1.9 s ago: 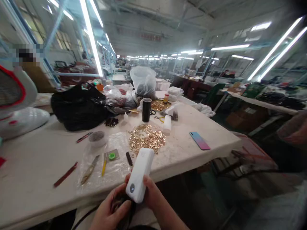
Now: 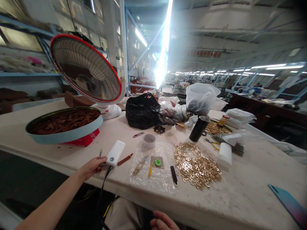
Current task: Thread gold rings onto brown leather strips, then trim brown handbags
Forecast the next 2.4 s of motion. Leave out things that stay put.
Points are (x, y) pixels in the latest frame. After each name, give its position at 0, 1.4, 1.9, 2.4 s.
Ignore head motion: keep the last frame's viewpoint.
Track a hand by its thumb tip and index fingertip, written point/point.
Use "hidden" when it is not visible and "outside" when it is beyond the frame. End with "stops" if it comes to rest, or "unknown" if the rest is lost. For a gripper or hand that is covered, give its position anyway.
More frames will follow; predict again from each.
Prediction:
short red and black cable: (100, 155) (117, 155) (125, 160) (138, 177)
left hand: (109, 160)/(108, 160) (123, 151)/(124, 153) (127, 155)/(130, 155) (140, 167)/(144, 168)

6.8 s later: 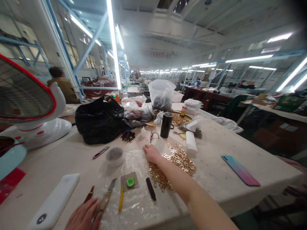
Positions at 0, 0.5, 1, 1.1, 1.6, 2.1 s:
right hand: (146, 151)/(144, 148) (161, 160)/(158, 157) (146, 173)/(143, 166) (144, 174)/(142, 167) (156, 173)/(152, 170) (154, 180)/(152, 176)

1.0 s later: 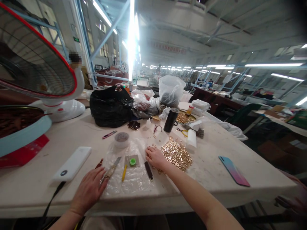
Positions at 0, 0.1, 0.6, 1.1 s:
right hand: (146, 157)/(145, 151) (145, 158)/(144, 152) (156, 158)/(152, 156) (154, 164)/(151, 160)

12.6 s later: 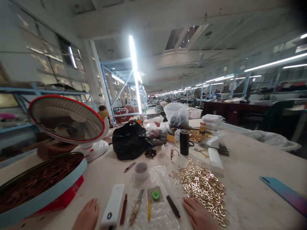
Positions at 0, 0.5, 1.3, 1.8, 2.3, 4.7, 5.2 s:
yellow-handled awl: (149, 209) (149, 209) (158, 210) (164, 210) (157, 210) hidden hidden
dark leather strip with gold ring: (173, 207) (173, 207) (173, 207) (175, 207) (165, 168) (152, 165) (152, 165)
left hand: (95, 211)/(97, 204) (100, 204)/(99, 200) (153, 210)/(152, 206) (160, 213)/(159, 207) (157, 211)/(156, 209) unknown
right hand: (192, 217)/(182, 206) (192, 215)/(184, 205) (192, 217)/(183, 207) (176, 215)/(178, 211) (166, 172)/(166, 174) unknown

